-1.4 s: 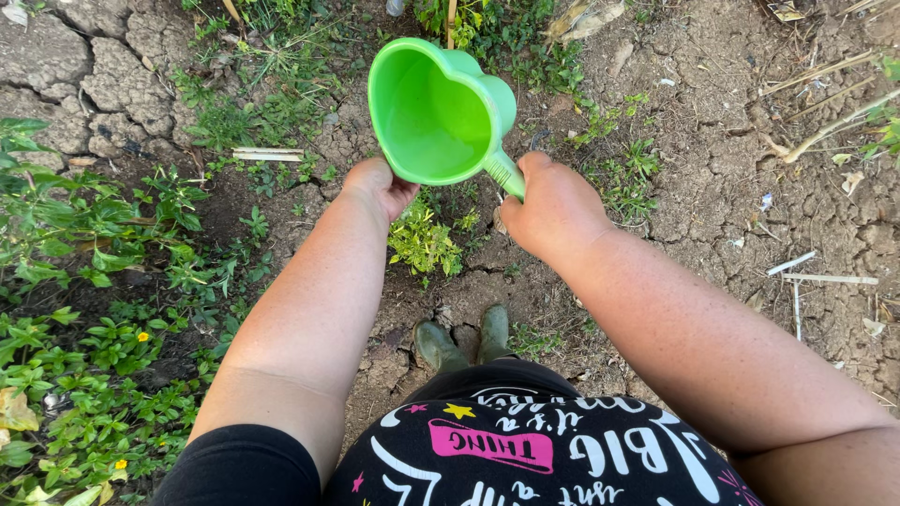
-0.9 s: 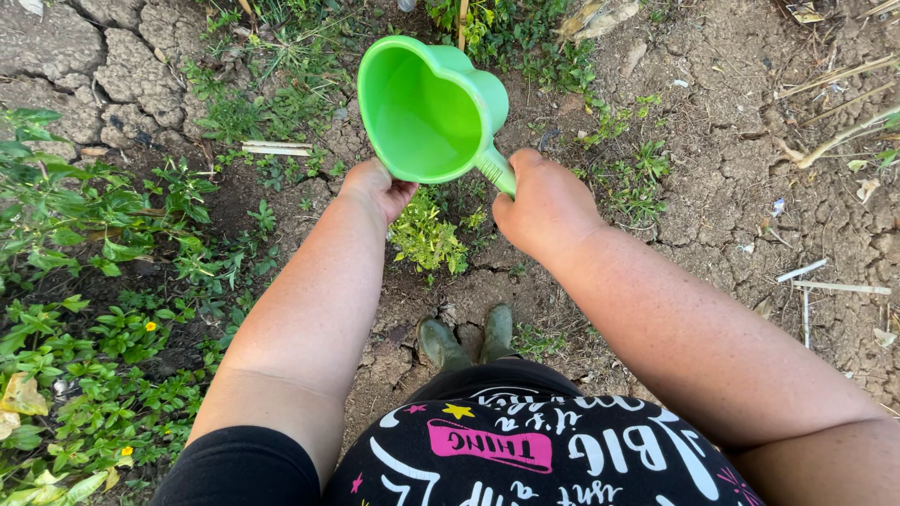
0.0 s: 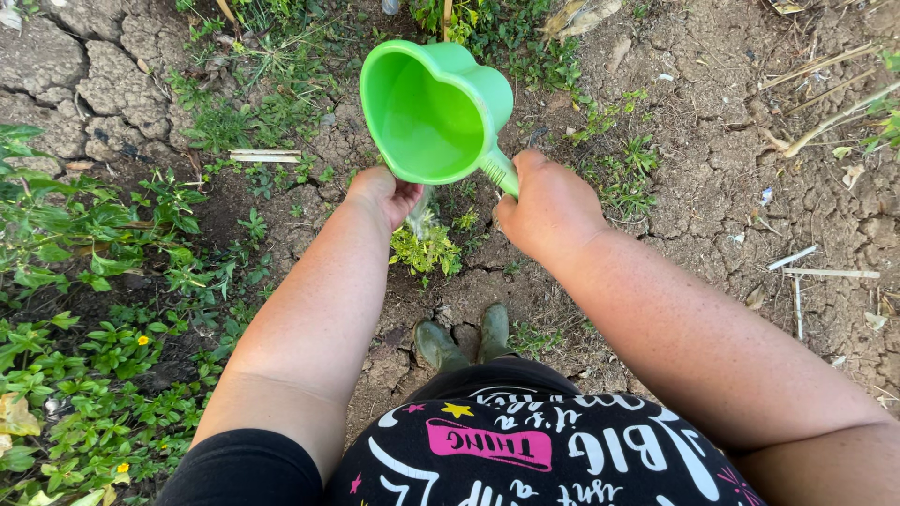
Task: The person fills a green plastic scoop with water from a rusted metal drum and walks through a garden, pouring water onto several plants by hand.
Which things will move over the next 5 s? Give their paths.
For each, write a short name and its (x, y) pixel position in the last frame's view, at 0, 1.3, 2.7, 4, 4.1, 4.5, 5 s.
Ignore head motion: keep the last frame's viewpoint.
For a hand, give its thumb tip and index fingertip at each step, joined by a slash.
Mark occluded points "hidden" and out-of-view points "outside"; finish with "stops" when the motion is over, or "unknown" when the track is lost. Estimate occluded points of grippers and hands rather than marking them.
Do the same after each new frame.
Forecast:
green plastic scoop: (436, 114) (412, 120) (379, 132) (371, 135) (368, 134) (380, 142) (377, 144)
left hand: (401, 167)/(407, 163) (389, 169)/(393, 167) (369, 181)/(373, 180) (366, 182)/(366, 182) (366, 180)/(366, 180) (376, 189)/(379, 186) (372, 194)/(376, 191)
right hand: (506, 201)/(521, 175) (489, 205)/(503, 182) (465, 218)/(476, 193) (461, 223)/(473, 199) (459, 223)/(470, 197) (470, 229)/(482, 203) (467, 230)/(478, 207)

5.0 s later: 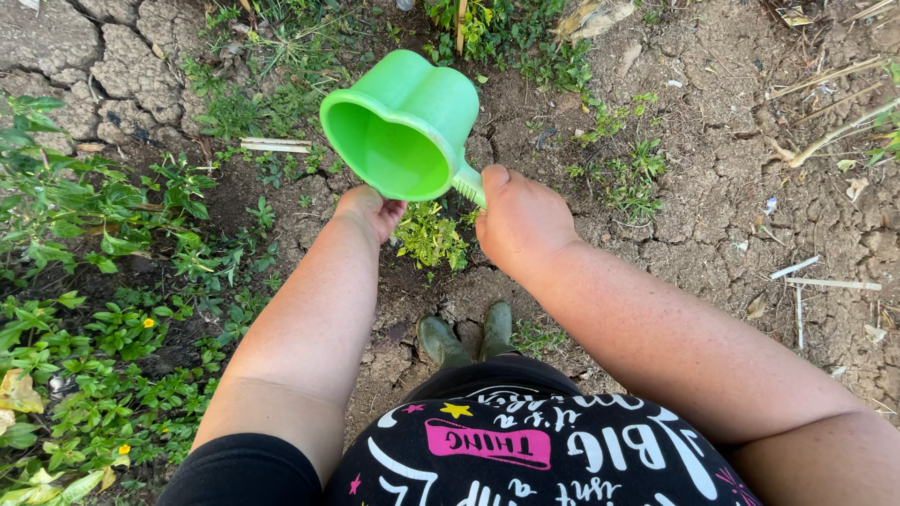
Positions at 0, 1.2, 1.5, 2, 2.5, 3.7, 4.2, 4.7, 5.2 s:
green plastic scoop: (401, 126) (410, 125) (405, 124) (409, 122) (405, 131) (364, 149) (295, 157) (263, 236) (177, 408)
left hand: (388, 181)/(391, 179) (391, 180)/(395, 178) (396, 180)/(397, 178) (415, 175)/(412, 173) (407, 189)/(405, 179) (390, 193)/(391, 193) (340, 206)/(340, 206) (289, 327)/(284, 331) (306, 479)/(304, 472)
right hand: (486, 216)/(498, 193) (496, 219)/(505, 194) (494, 217)/(502, 189) (502, 220)/(506, 191) (503, 224)/(503, 191) (477, 233)/(473, 206) (427, 215)/(422, 189) (370, 237)/(360, 219) (305, 368)/(293, 354)

